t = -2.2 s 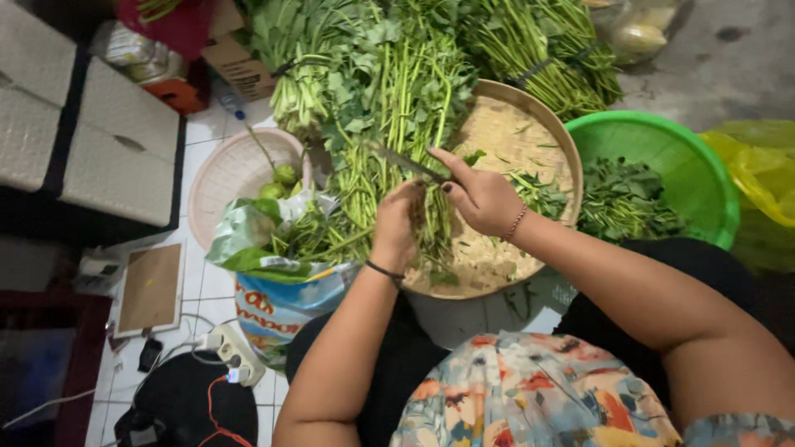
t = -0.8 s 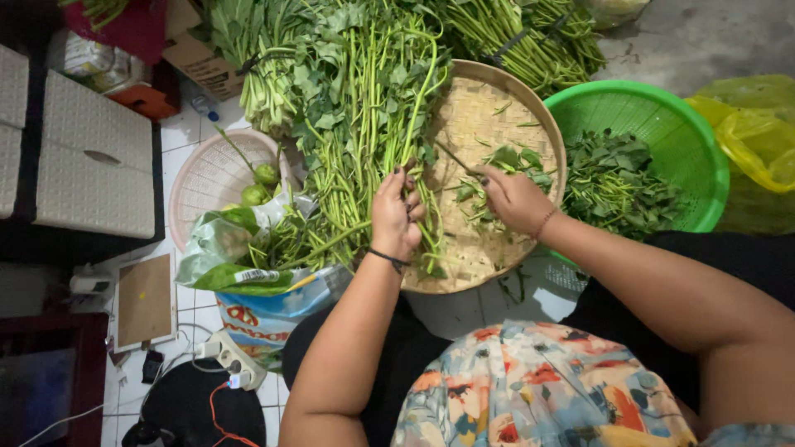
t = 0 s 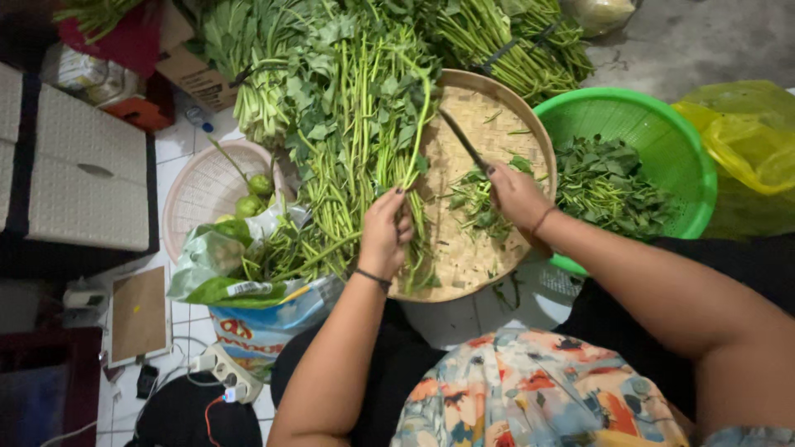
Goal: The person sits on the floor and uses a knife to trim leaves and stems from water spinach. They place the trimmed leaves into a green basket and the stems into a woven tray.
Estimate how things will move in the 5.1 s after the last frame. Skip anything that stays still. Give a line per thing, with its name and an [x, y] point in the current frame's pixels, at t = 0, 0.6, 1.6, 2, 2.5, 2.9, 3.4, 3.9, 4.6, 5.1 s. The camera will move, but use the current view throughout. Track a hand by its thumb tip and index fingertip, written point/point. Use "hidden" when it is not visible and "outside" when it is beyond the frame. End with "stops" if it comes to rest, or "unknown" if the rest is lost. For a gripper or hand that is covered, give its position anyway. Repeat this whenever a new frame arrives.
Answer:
large knife with wooden handle: [478, 161] [463, 157] [456, 157] [454, 157] [479, 119] [514, 91] [505, 152] [477, 154] [457, 186] [470, 171]
long water spinach stalk: [412, 168] [451, 201] [472, 187] [463, 184] [445, 93] [471, 128] [488, 191] [473, 259] [482, 259] [483, 243]
left hand: [400, 195]/[404, 196] [442, 240]/[445, 240] [462, 257]/[471, 262] [440, 244]/[449, 250] [330, 201]/[331, 187] [341, 204]/[325, 176] [477, 207]/[482, 189] [459, 199]/[454, 172] [460, 195]/[459, 172] [470, 199]/[467, 180]
right hand: [492, 170]/[484, 179] [473, 140]/[458, 171] [462, 170]/[462, 170] [469, 158]/[471, 171] [494, 135]/[481, 136] [520, 79]/[505, 134] [516, 129]/[490, 183] [499, 159]/[476, 148] [473, 201]/[465, 157] [481, 186]/[474, 157]

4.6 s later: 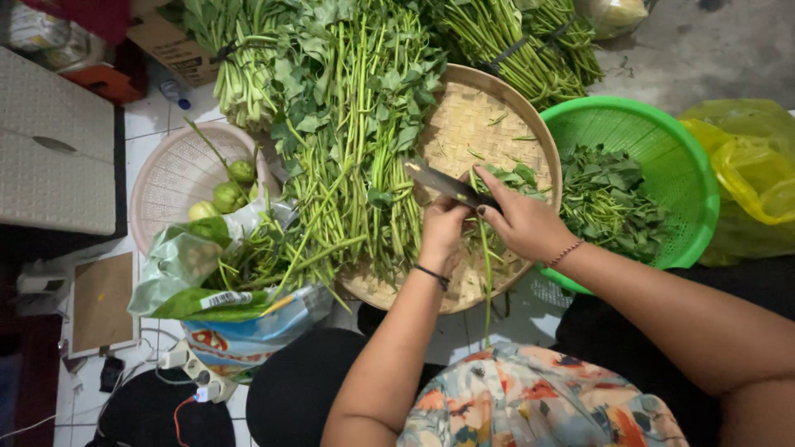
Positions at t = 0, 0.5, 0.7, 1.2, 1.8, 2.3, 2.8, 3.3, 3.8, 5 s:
large knife with wooden handle: [470, 196] [484, 180] [469, 205] [476, 194] [475, 199] [475, 195] [485, 176] [474, 202] [480, 183] [483, 178]
long water spinach stalk: [487, 271] [490, 253] [491, 253] [498, 260] [494, 257] [493, 258] [490, 267] [484, 259] [488, 266] [495, 268]
left hand: [469, 202]/[469, 177] [478, 207]/[477, 186] [460, 191]/[461, 172] [475, 203]/[478, 184] [469, 201]/[463, 175] [471, 200]/[470, 183] [487, 217]/[493, 196] [468, 198]/[463, 180] [481, 211]/[484, 200] [489, 220]/[490, 195]
right hand: [485, 214]/[480, 166] [495, 198]/[488, 166] [491, 225]/[483, 181] [493, 211]/[489, 168] [496, 217]/[490, 172] [495, 214]/[488, 169] [501, 195]/[492, 167] [492, 219]/[485, 176] [497, 203]/[489, 160] [501, 198]/[493, 162]

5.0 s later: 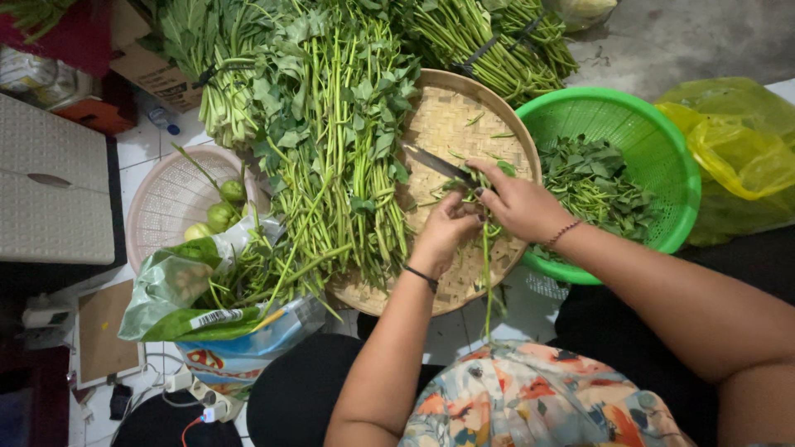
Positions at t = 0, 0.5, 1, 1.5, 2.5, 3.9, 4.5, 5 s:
large knife with wooden handle: [465, 178] [456, 197] [453, 186] [453, 194] [463, 200] [456, 192] stops
long water spinach stalk: [487, 266] [485, 251] [489, 262] [473, 246] [491, 250] [490, 250] [485, 238] [481, 241]
left hand: [476, 218]/[475, 193] [453, 202]/[448, 178] [465, 206]/[466, 196] [440, 188]/[440, 173] [454, 201]/[452, 180] stops
right hand: [484, 196]/[473, 161] [477, 212]/[457, 171] [475, 203]/[459, 163] [479, 213]/[461, 177] [483, 214]/[471, 175] [477, 209]/[466, 169] stops

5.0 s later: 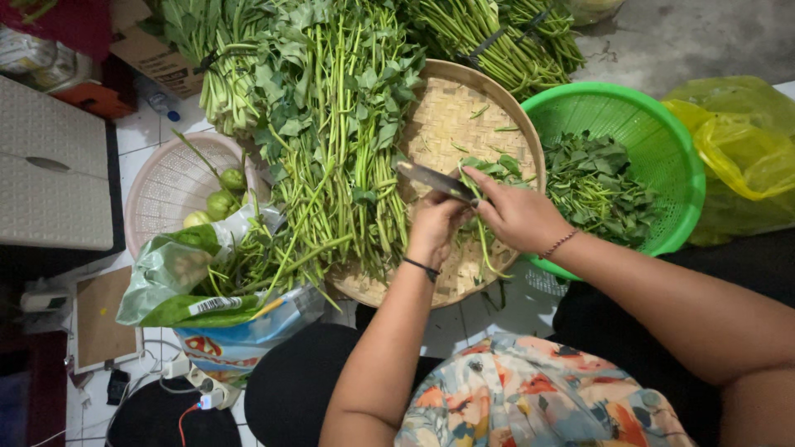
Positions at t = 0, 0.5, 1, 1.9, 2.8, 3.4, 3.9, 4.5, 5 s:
long water spinach stalk: [483, 238] [480, 229] [476, 226] [469, 223] [469, 218] [480, 222] [465, 213] [479, 221] [469, 213]
left hand: [462, 199]/[460, 176] [449, 196]/[449, 173] [456, 197]/[449, 170] [457, 206]/[456, 173] [451, 196]/[447, 177] [474, 207]/[478, 198] [449, 196]/[450, 173] [476, 207]/[479, 195] [461, 200]/[463, 179]

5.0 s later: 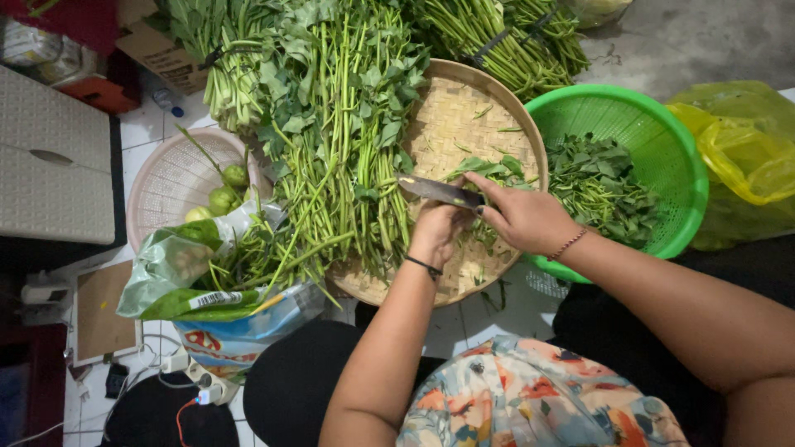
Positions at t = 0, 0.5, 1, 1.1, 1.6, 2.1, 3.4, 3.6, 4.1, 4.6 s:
large knife with wooden handle: [463, 199] [467, 186] [499, 165] [499, 160] [492, 164] [490, 175] [493, 174] [494, 173] [498, 169] [436, 173]
long water spinach stalk: hidden hidden hidden hidden hidden hidden hidden hidden [238, 148] [372, 159]
thick bare stem piece: [318, 248] [318, 248] [323, 256] [324, 257] [329, 266] hidden hidden hidden hidden hidden
left hand: [465, 200]/[467, 179] [477, 204]/[480, 192] [323, 197]/[318, 169] [300, 248]/[301, 199] [308, 285]/[306, 243] [269, 267]/[269, 271] [271, 180]/[270, 176] [291, 197]/[290, 190] [259, 190]/[248, 170] [464, 255]/[470, 246]
right hand: [483, 214]/[468, 171] [487, 202]/[478, 176] [510, 175]/[495, 163] [518, 168]/[507, 157] [517, 173]/[510, 152] [511, 183]/[503, 165] [511, 183]/[502, 165] [512, 183]/[503, 164] [509, 177]/[504, 160] [447, 204]/[445, 195]

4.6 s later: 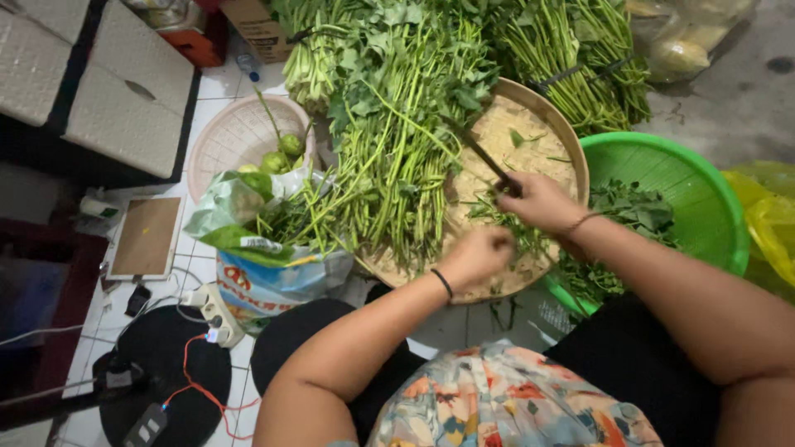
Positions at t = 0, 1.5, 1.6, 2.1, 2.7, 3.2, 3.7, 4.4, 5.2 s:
large knife with wooden handle: [497, 171] [430, 208] [381, 216] [350, 219] [466, 196] [513, 200] [522, 209] [519, 196] [516, 208]
long water spinach stalk: [441, 147] [359, 241] [374, 250] [386, 262] [449, 247] [518, 247] [513, 267] [530, 282] [519, 286]
left hand: [505, 252]/[512, 246] [355, 233]/[358, 229] [369, 238]/[372, 235] [377, 245]/[381, 237] [428, 199]/[436, 192] [508, 207]/[503, 196] [498, 206]/[494, 184] [522, 224]/[523, 218] [509, 218]/[509, 198]
right hand: [500, 201]/[499, 194] [451, 218]/[434, 214] [403, 217]/[387, 216] [364, 217]/[372, 230] [478, 216]/[458, 194] [531, 224]/[520, 191] [538, 225]/[532, 184] [533, 217]/[535, 178] [530, 227]/[530, 185]

